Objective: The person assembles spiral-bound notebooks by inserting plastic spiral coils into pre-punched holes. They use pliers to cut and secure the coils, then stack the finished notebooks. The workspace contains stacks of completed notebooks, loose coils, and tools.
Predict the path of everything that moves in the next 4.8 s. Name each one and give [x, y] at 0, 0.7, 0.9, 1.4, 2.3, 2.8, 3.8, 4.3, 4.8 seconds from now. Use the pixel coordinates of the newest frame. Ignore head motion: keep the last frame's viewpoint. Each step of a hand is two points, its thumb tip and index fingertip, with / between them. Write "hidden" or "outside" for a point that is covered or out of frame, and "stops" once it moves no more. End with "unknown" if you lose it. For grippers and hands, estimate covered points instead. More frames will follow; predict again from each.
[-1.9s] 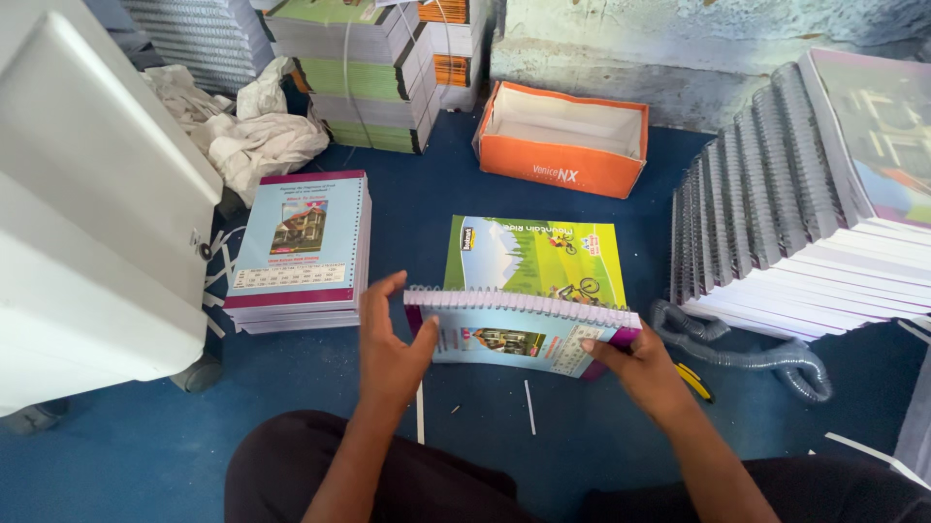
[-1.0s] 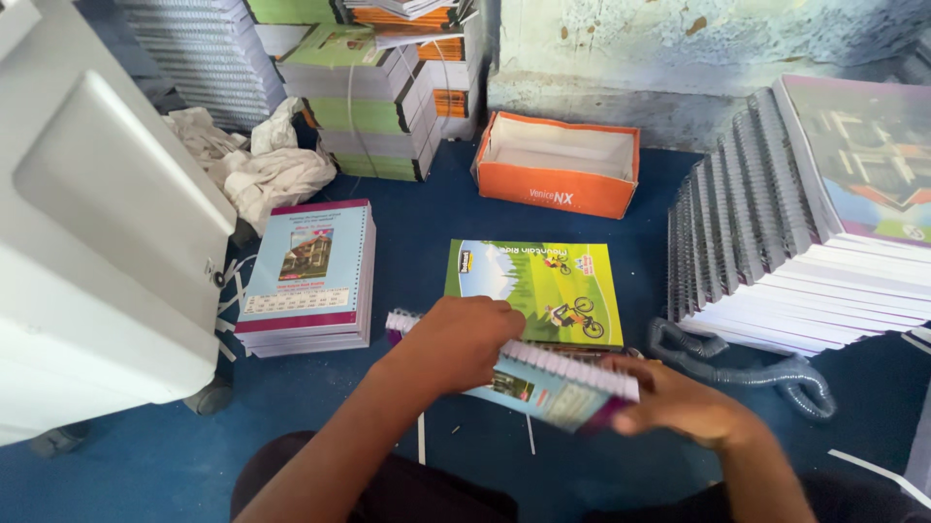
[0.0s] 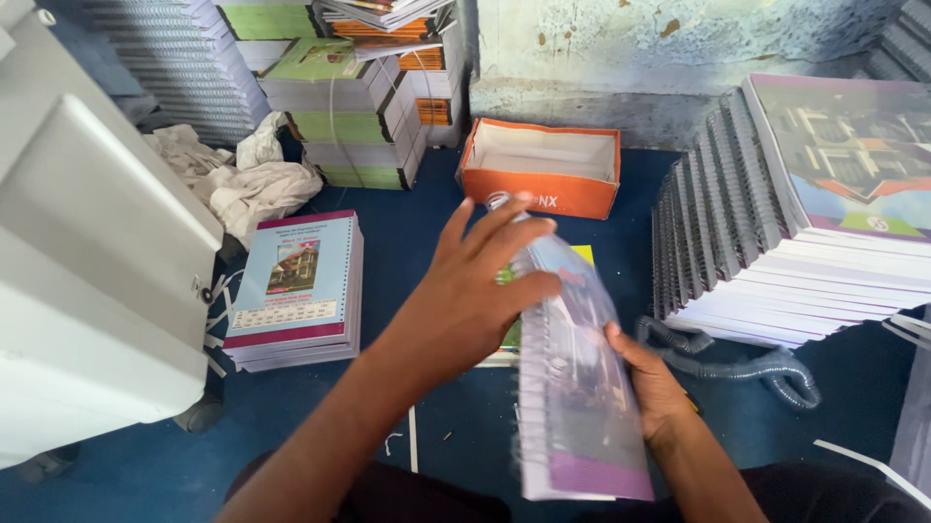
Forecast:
spiral-bound notebook with house cover: [577, 370] [550, 349] [543, 343] [542, 363] [661, 236] [856, 128] [855, 164] [860, 162] [843, 154]
left hand: [531, 301]/[549, 292] [508, 344]/[493, 310] [499, 339]/[489, 303] [498, 358]/[487, 335] [576, 240]/[559, 214] [751, 120]/[744, 123] [779, 150]/[759, 152] [779, 142]/[744, 147] [546, 219]/[531, 255]
right hand: [610, 328]/[576, 337] [591, 329]/[600, 306] [591, 323]/[592, 306] [584, 335]/[589, 365] [723, 256]/[723, 247] outside/[926, 154] outside outside unknown

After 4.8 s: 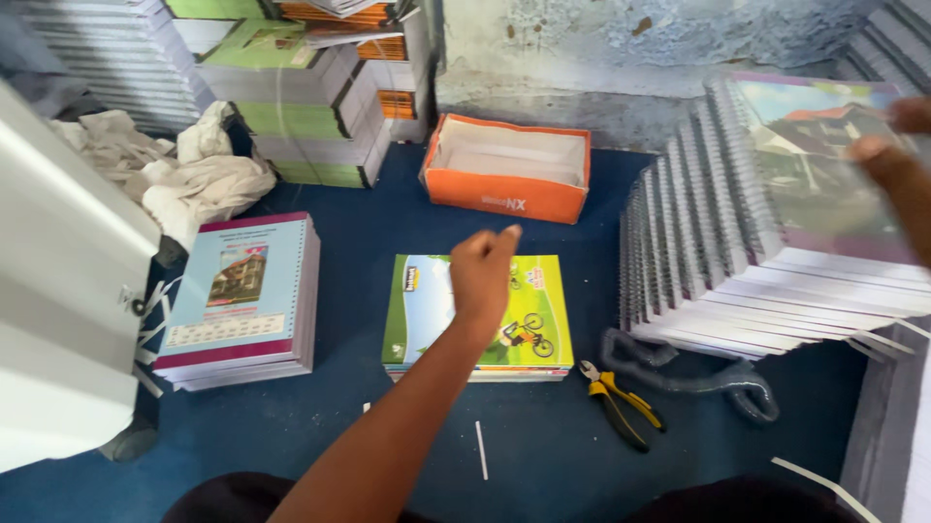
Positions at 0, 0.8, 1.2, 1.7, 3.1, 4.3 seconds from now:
unbound punched notebook with house cover: [236, 288] [236, 288] [236, 288] [236, 288] [236, 285] [232, 319]
left hand: [517, 227]/[501, 265] [445, 310]/[474, 305] [388, 317]/[391, 317] [317, 304]/[288, 294] [283, 295]/[280, 293] [220, 219]/[229, 237]

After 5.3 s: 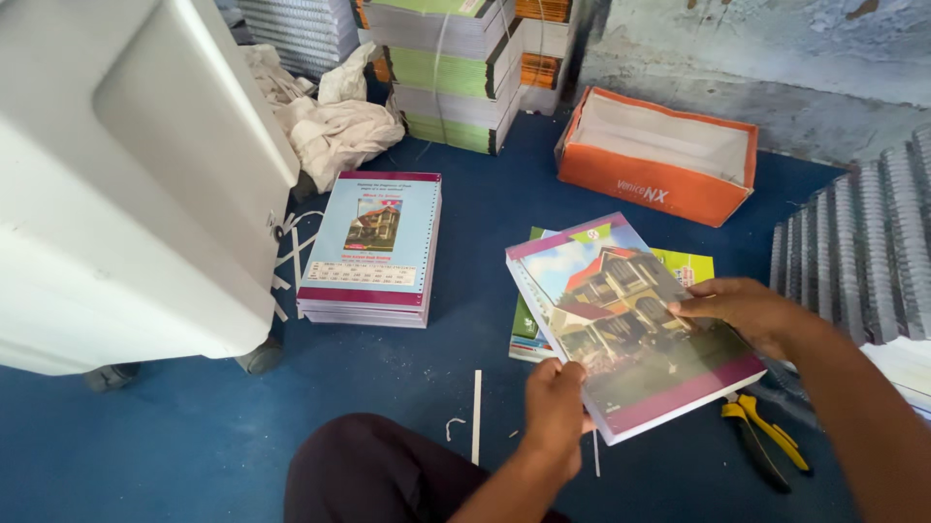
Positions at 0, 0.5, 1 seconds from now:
left hand: [582, 367]/[590, 368] [605, 378]/[609, 377] [622, 382]/[621, 384]
right hand: [672, 306]/[678, 305] [758, 325]/[780, 339] [709, 364]/[694, 371]

